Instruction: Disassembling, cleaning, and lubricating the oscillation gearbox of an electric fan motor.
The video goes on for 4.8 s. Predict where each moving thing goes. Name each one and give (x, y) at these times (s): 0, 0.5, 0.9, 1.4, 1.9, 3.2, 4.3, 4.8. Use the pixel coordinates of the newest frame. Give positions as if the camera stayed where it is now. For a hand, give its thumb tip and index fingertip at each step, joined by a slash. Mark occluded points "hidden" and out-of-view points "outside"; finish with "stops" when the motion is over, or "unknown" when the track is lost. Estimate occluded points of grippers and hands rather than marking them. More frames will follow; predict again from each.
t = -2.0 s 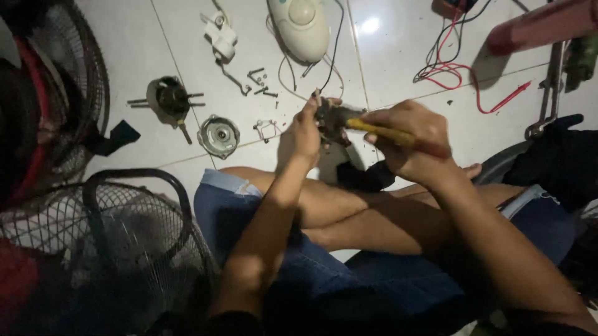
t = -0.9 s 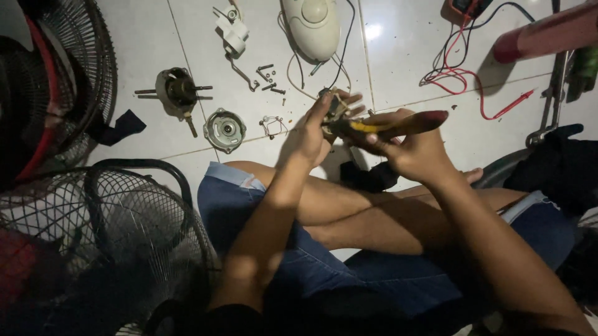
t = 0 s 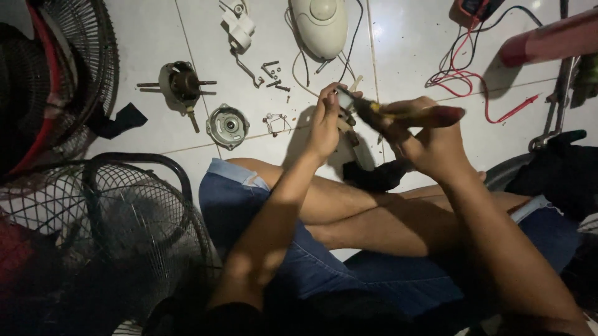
yellow-handled paintbrush: (402, 116) (388, 117) (378, 128) (393, 127) (375, 140) (389, 114) (414, 118) (431, 102)
left hand: (329, 92)/(345, 87) (341, 97)/(343, 88) (336, 94)/(334, 91) (323, 96)/(330, 92) (331, 94)/(340, 87) (340, 99)/(353, 73) (334, 96)/(343, 71) (318, 96)/(358, 77)
right hand: (381, 122)/(383, 109) (377, 126)/(378, 117) (374, 132)/(369, 122) (388, 129)/(385, 132) (358, 139)/(364, 145) (390, 124)/(394, 129) (396, 120)/(409, 114) (422, 113)/(430, 112)

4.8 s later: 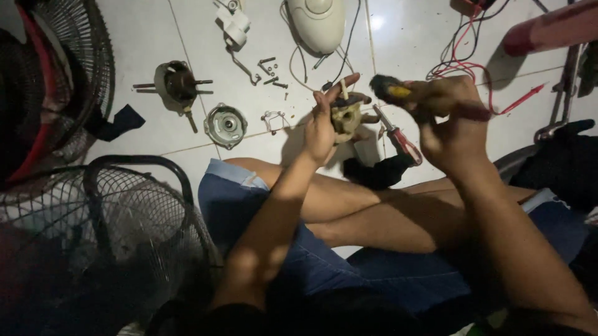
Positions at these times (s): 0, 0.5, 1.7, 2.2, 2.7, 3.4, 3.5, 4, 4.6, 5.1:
yellow-handled paintbrush: (425, 98) (437, 94) stops
red-handled screwdriver: (398, 136) (398, 136) (390, 130) (409, 117) (390, 127) (386, 130) (387, 125) (395, 119) stops
small gray gearbox cover: (352, 99) (348, 108) (354, 118) (340, 110) (332, 111) (335, 116) stops
left hand: (314, 94)/(355, 75) (316, 95)/(357, 79) (378, 135)/(367, 94) (350, 121)/(350, 96) (346, 118)/(345, 97) (344, 119)/(348, 103) (347, 122)/(351, 105) (347, 121)/(348, 101) (345, 123)/(348, 105) (345, 127)/(350, 104)
right hand: (420, 109)/(427, 108) (428, 111)/(448, 81) (404, 147)/(406, 141) (412, 136)/(406, 105) (403, 145)/(393, 122) (398, 143)/(390, 131) (404, 139)/(387, 123) (400, 137)/(408, 103) (397, 139)/(399, 111) (418, 145)/(414, 100)

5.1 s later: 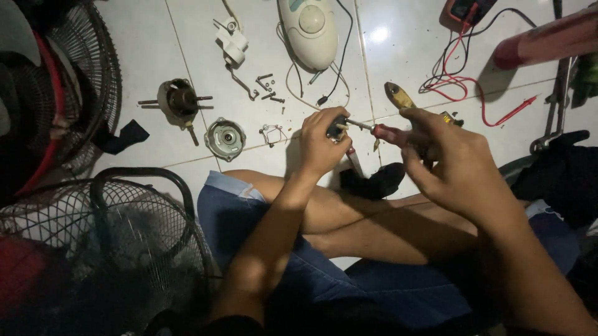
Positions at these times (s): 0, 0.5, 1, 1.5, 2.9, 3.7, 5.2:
cream plastic oscillation gearbox: (337, 130) (336, 128) (340, 127) (341, 129) (345, 131) (347, 131) (355, 138)
red-handled screwdriver: (385, 133) (387, 130) (369, 145) (365, 145) (370, 147) (370, 147) (421, 95)
small gray gearbox cover: (335, 126) (334, 124) (339, 123) (340, 124) (344, 127) (346, 128) (355, 135)
left hand: (343, 136)/(346, 114) (343, 135)/(346, 113) (350, 145)/(349, 114) (349, 144)/(348, 115) (358, 142)/(353, 118) (356, 144)/(355, 118) (359, 154)/(359, 108)
right hand: (411, 153)/(406, 109) (407, 147)/(406, 125) (383, 158)/(381, 145) (383, 166)/(370, 143) (392, 159)/(384, 130) (397, 173)/(381, 138) (395, 146)/(408, 117)

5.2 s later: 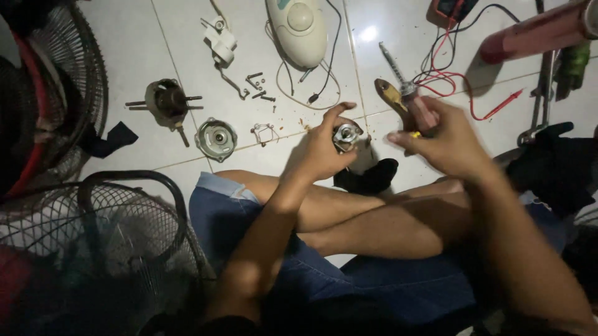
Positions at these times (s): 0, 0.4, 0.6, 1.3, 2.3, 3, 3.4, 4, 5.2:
red-handled screwdriver: (410, 93) (366, 116) (374, 113) (371, 109) (372, 96) (376, 91) (376, 92) (373, 96) (385, 87)
left hand: (351, 153)/(350, 107) (358, 158)/(350, 97) (361, 158)/(354, 99) (356, 158)/(352, 128) (361, 157)/(351, 130) (361, 156)/(354, 126) (360, 155)/(353, 124) (361, 156)/(352, 126) (365, 153)/(353, 122)
right hand: (386, 144)/(399, 115) (347, 154)/(365, 124) (358, 148)/(377, 122) (365, 143)/(375, 118) (360, 135)/(378, 111) (363, 132)/(381, 110) (364, 134)/(381, 113) (362, 137)/(376, 113) (366, 137)/(377, 120)

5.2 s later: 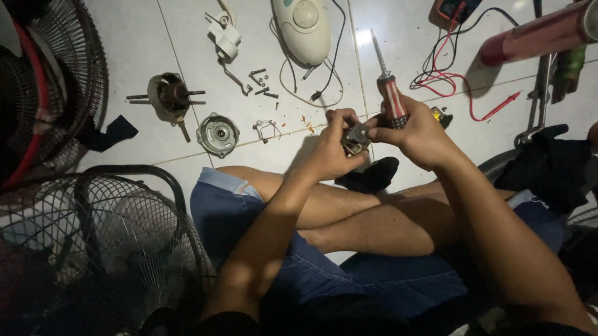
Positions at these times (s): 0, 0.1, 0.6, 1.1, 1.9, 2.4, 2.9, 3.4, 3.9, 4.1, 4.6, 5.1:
cream plastic oscillation gearbox: (354, 140) (355, 139) (347, 134) (342, 129) (345, 144) (347, 140) (344, 136) (343, 163) (340, 172) (339, 165) (346, 145) (341, 125)
red-handled screwdriver: (388, 86) (394, 84) (431, 57) (374, 85) (381, 83) (383, 82) (390, 76) stops
small gray gearbox cover: (358, 133) (360, 133) (383, 92) (359, 109) (355, 106) (359, 102) stops
left hand: (366, 152)/(355, 121) (363, 152)/(351, 123) (361, 141)/(345, 115) (359, 137)/(337, 110) (365, 151)/(341, 127) (367, 143)/(346, 117) (359, 144)/(337, 107) (362, 167)/(337, 149) (359, 172)/(330, 163) (356, 167)/(329, 155) (367, 151)/(342, 133) (360, 128)/(342, 111)
right hand: (369, 135)/(379, 119) (370, 132)/(381, 116) (389, 95)/(407, 87) (361, 110)/(381, 90) (365, 110)/(382, 89) (382, 103)/(394, 99) (396, 102)/(410, 95) (395, 107)/(412, 91) (396, 105)/(413, 89) (395, 107)/(416, 82) (378, 131)/(373, 114) (376, 128)/(370, 111)

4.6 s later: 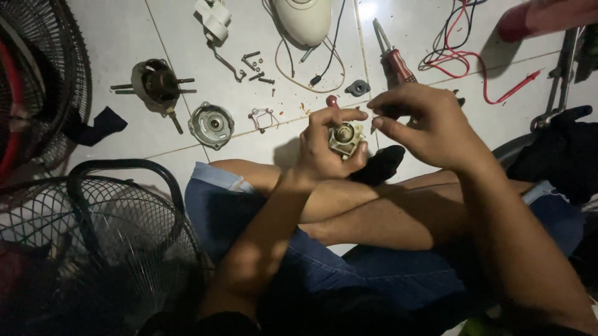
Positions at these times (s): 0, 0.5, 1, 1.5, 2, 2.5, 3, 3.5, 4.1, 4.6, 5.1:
cream plastic oscillation gearbox: (345, 137) (339, 115) (327, 117) (325, 117) (322, 116) (337, 101) (381, 61) (417, 34) (421, 31) (437, 27) (448, 26)
small red-handled knife: (333, 103) (333, 103) (333, 103) (333, 103) (333, 103) (333, 103) (333, 103) (333, 103) (333, 103) (377, 131) (366, 127)
left hand: (367, 143)/(340, 124) (360, 118)/(340, 100) (323, 92)/(322, 87) (317, 90)/(330, 90) (305, 85)/(318, 92) (314, 85)/(337, 78) (319, 92)/(333, 78) (357, 76)/(362, 72) (346, 85)/(356, 74) (328, 105)/(328, 101) (310, 110)/(309, 109)
right hand: (379, 121)/(374, 103) (376, 118)/(370, 98) (340, 128)/(341, 112) (335, 138)/(340, 117) (331, 143)/(344, 110) (355, 115)/(353, 97) (399, 82)/(390, 65) (437, 59)/(433, 41) (437, 55)/(433, 40) (455, 52)/(450, 35) (469, 49)/(462, 30)

